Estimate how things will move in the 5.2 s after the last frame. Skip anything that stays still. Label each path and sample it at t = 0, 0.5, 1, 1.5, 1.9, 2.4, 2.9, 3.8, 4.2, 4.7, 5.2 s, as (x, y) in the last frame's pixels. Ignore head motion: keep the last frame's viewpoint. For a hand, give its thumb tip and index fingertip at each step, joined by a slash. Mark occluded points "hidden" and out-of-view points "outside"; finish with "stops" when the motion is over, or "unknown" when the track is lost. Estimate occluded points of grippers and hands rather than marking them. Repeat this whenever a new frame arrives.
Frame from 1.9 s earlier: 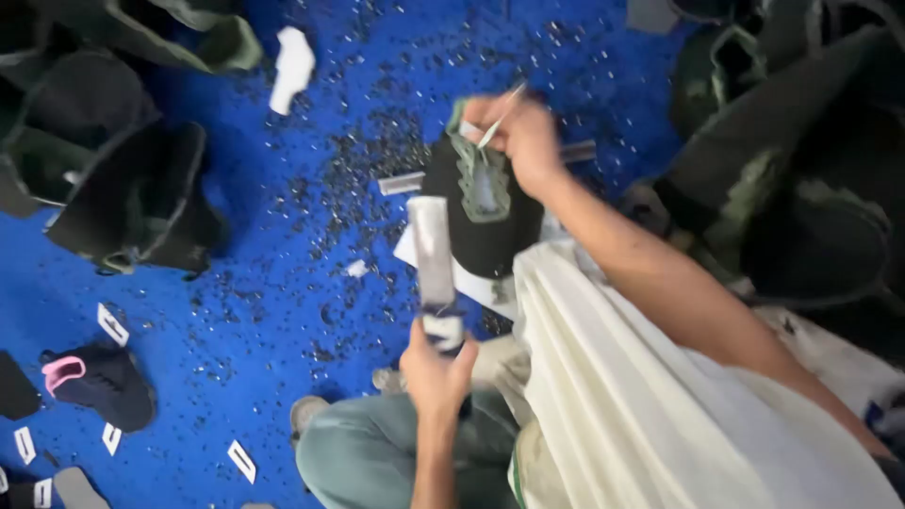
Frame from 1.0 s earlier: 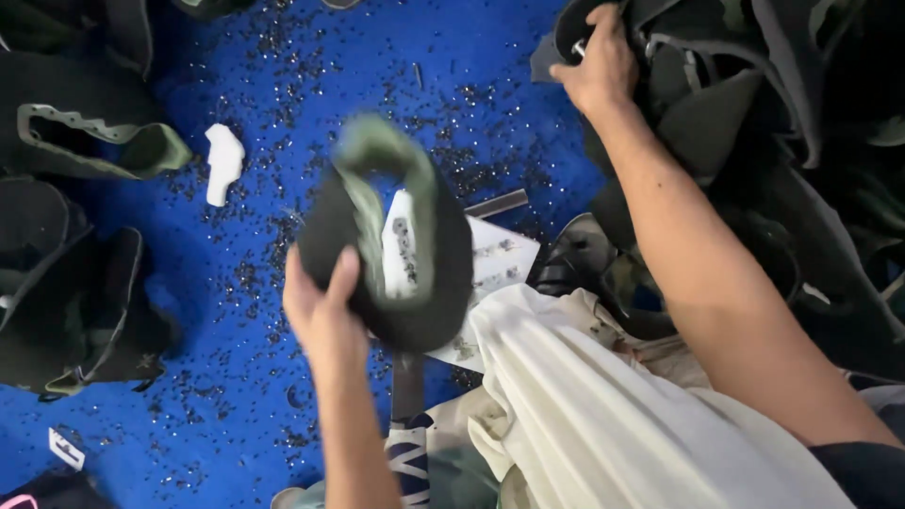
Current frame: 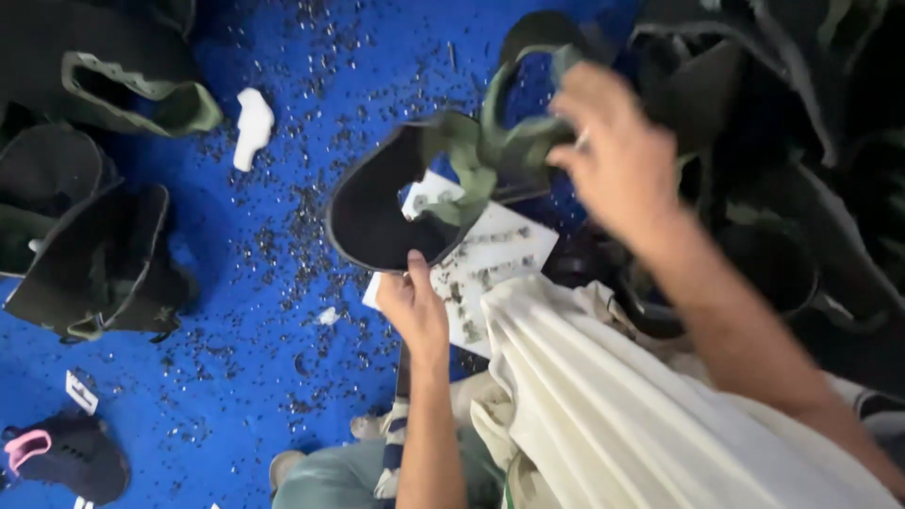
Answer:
flat metal bar with cloth-wrapped handle: (397, 417) (397, 417) (397, 417) (397, 417) (397, 417) (415, 397) (433, 429) (380, 376) (444, 316) (434, 325) (394, 385)
small steel hole punch: (581, 139) (703, 98) hidden hidden hidden (458, 212) (452, 224) (453, 210) (451, 221) (449, 235) (443, 207)
black shoe upper with green trim: (407, 195) (397, 319) (389, 202) (415, 238) (438, 237) (427, 244) stops
black shoe upper with green trim: (540, 92) (516, 114) (493, 135) (470, 156) stops
left hand: (414, 250)/(415, 234) (345, 355)/(343, 322) (362, 212)/(353, 186) (435, 309)/(438, 269) (481, 323)/(472, 289) (433, 439)/(389, 382) (466, 474)/(420, 425) (440, 402)/(401, 408) (467, 366)/(429, 349) (462, 353)/(423, 326) (444, 355)/(411, 353)
right hand: (549, 159)/(557, 104) outside (442, 192)/(428, 162) (499, 260)/(464, 237) (508, 279)/(486, 259) (449, 227)/(446, 222) (443, 242)/(449, 243) (447, 202)/(445, 210) (457, 242)/(441, 238) (447, 228)/(433, 226) (437, 211)/(424, 205)

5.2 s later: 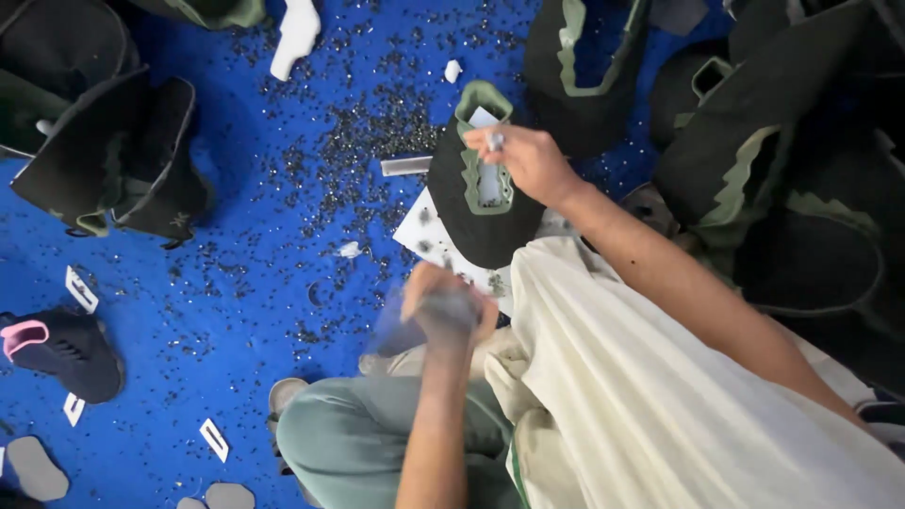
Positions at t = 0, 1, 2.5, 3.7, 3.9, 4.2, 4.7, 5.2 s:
flat metal bar with cloth-wrapped handle: (431, 314) (326, 325) (437, 260) (446, 304) (444, 362) (413, 395) stops
small steel hole punch: (493, 143) (462, 158) hidden (569, 71) (596, 55) (656, 88) (534, 161) (551, 158)
black shoe upper with green trim: (585, 68) (585, 68) (585, 68) (585, 68) (620, 13) (608, 116) (534, 220) (435, 77)
left hand: (481, 294)/(450, 286) (436, 347)/(391, 344) (465, 296)/(437, 284) (463, 357)/(421, 337) (441, 382)/(402, 342) (446, 197)/(413, 192) (511, 248)/(450, 146) (401, 97)/(399, 74)
right hand: (487, 146)/(474, 137) (456, 157)/(451, 165) (453, 157)/(444, 152) (566, 64)/(549, 68) (598, 49)/(613, 27) (623, 98)/(621, 119) (523, 195)/(516, 192) (486, 92)/(481, 43)

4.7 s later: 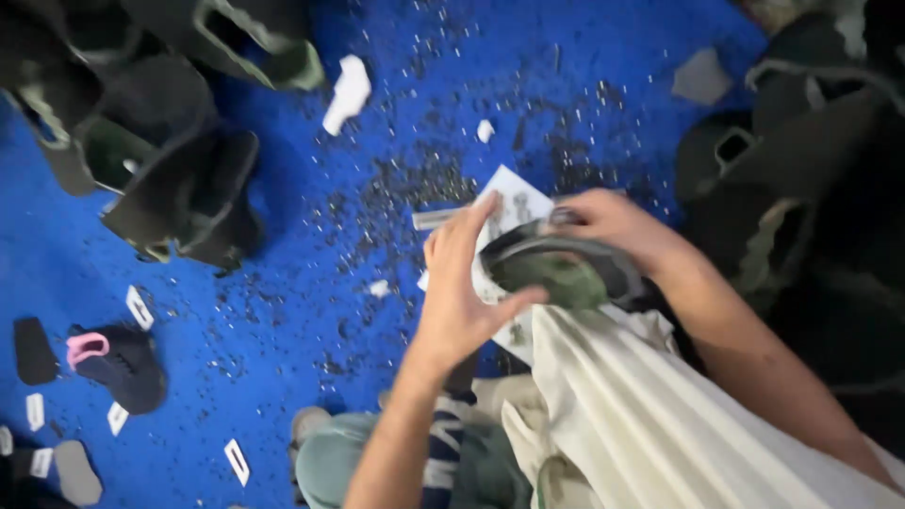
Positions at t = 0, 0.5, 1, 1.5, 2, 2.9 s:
small steel hole punch: (563, 216) (579, 214) (593, 212) (605, 210) (614, 205) (575, 244)
black shoe upper with green trim: (563, 269) (491, 149) (508, 222) (518, 215) stops
white square cutting board: (509, 262) (509, 262) (509, 262) (516, 256) (534, 256) (520, 250)
long thin metal strip: (502, 211) (502, 211) (502, 211) (514, 196) (526, 202) (521, 198)
left hand: (539, 293)/(490, 200) (449, 156)/(448, 137) (498, 304)/(514, 267) (467, 242)/(429, 215) (488, 242)/(445, 202) (573, 403)/(539, 347)
right hand: (551, 246)/(545, 243) (522, 155)/(520, 114) (558, 275)/(541, 246) (587, 220)/(588, 203) (617, 210)/(607, 186) (576, 245)/(558, 209)

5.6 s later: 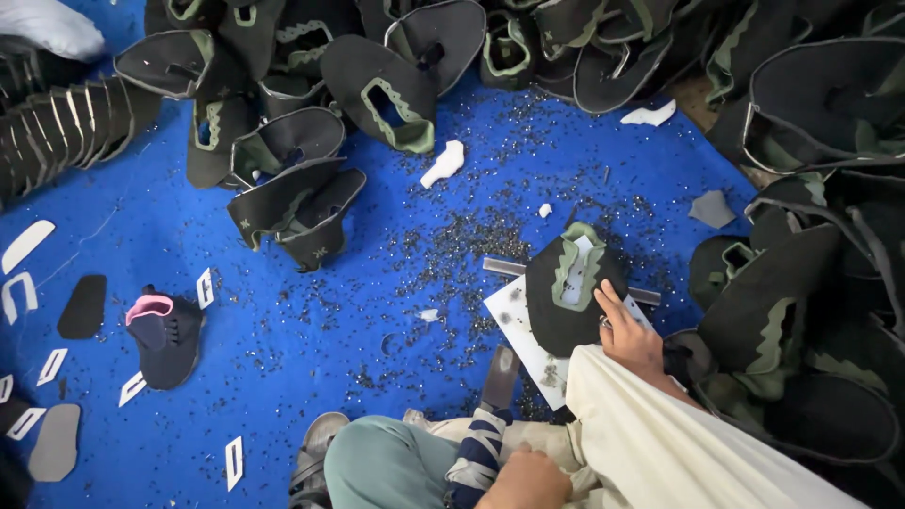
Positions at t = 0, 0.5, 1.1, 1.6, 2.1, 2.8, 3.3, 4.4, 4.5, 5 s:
flat metal bar with cloth-wrapped handle: (488, 424) (493, 399) (489, 422) (512, 425) (520, 417) (541, 346) (502, 422) (495, 420) (562, 320) (492, 415)
small steel hole punch: (605, 324) (606, 317) (610, 299) (612, 285) (592, 280) (608, 272) (590, 287) (596, 260) (597, 257) (603, 245)
right hand: (605, 325)/(597, 290) (606, 321)/(597, 286) (603, 313)/(599, 279) (601, 289)/(597, 283) (584, 289)/(584, 290) (597, 271)/(589, 276) (586, 288)/(573, 279) (587, 262)/(584, 257) (584, 266)/(579, 257) (594, 249)/(589, 243)

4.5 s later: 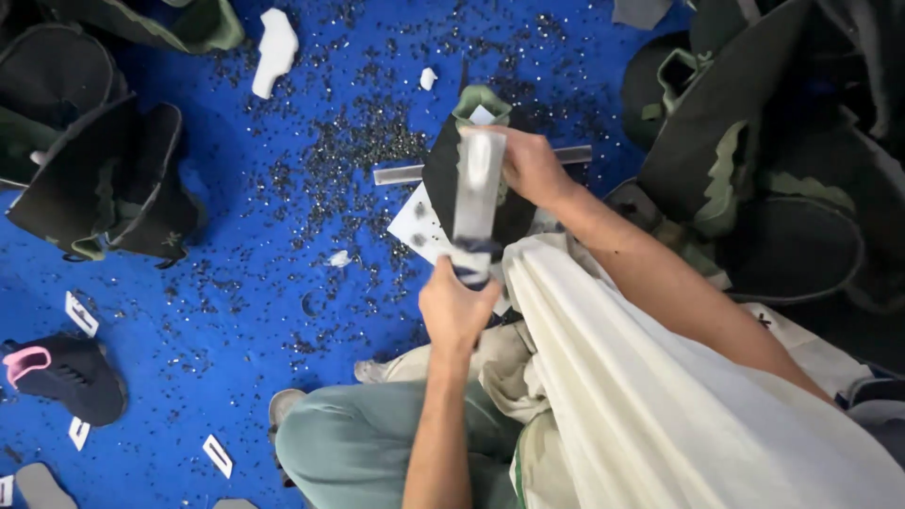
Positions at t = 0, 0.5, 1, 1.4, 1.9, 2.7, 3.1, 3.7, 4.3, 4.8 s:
flat metal bar with cloth-wrapped handle: (474, 226) (394, 412) (386, 311) (428, 323) (404, 373) (392, 275) (434, 252) (437, 257) (431, 325) (431, 325)
small steel hole punch: (497, 130) (500, 112) (468, 158) (460, 195) (464, 170) (477, 112) (473, 124) (490, 107) (542, 100) outside
black shoe upper with green trim: (481, 173) (481, 173) (481, 173) (481, 173) (481, 173) (481, 173) (481, 173) (481, 173) (480, 149) outside
left hand: (490, 286)/(459, 265) (467, 311)/(421, 308) (452, 343)/(414, 342) (462, 333)/(435, 316) (455, 320)/(428, 313) (461, 308)/(426, 312) (467, 285)/(436, 270) (462, 293)/(429, 278) (405, 159)/(413, 181) outside
right hand: (485, 147)/(476, 136) (490, 120)/(482, 114) (460, 157)/(457, 162) (460, 195)/(445, 185) (460, 176)/(447, 171) (469, 101)/(460, 111) (464, 129)/(454, 127) (481, 109)/(472, 102) (527, 104)/(523, 96) outside

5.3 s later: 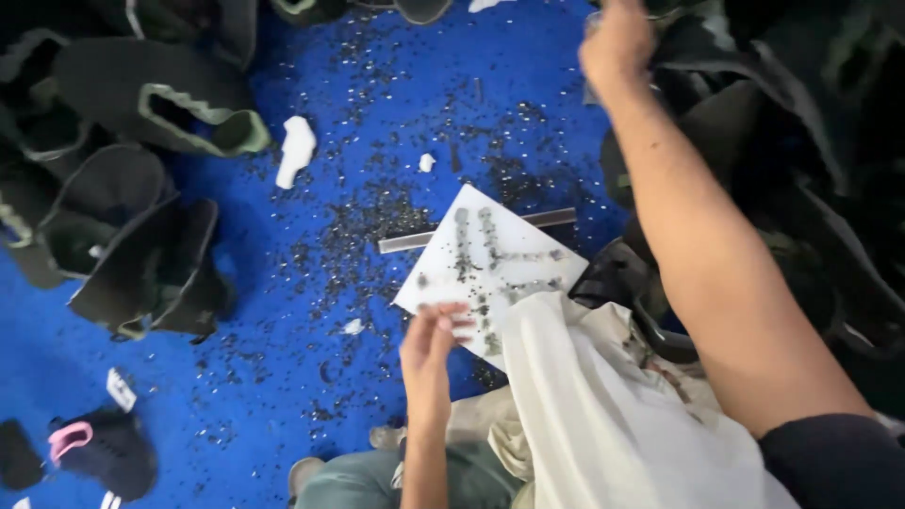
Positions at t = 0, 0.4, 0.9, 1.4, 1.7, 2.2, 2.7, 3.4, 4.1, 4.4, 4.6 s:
flat metal bar with cloth-wrapped handle: (422, 426) (422, 426) (422, 426) (422, 426) (422, 426) (422, 426) (414, 470) (414, 380) (426, 374) outside (413, 422)
small steel hole punch: (597, 114) (567, 202) (524, 327) (488, 147) (493, 189) (501, 257) (477, 271) (504, 229) (489, 246) (477, 244) (472, 270)
black shoe upper with green trim: hidden hidden (429, 287) (422, 184) (455, 289) stops
left hand: (437, 318)/(450, 306) (431, 407)/(450, 397) (414, 306)/(412, 300) (404, 201)/(400, 195) (448, 341)/(458, 316) (479, 416)/(458, 371) (452, 508)/(411, 457) (466, 423)/(437, 409) (471, 417)/(444, 403) (437, 469)/(398, 469) (459, 396)/(438, 394)

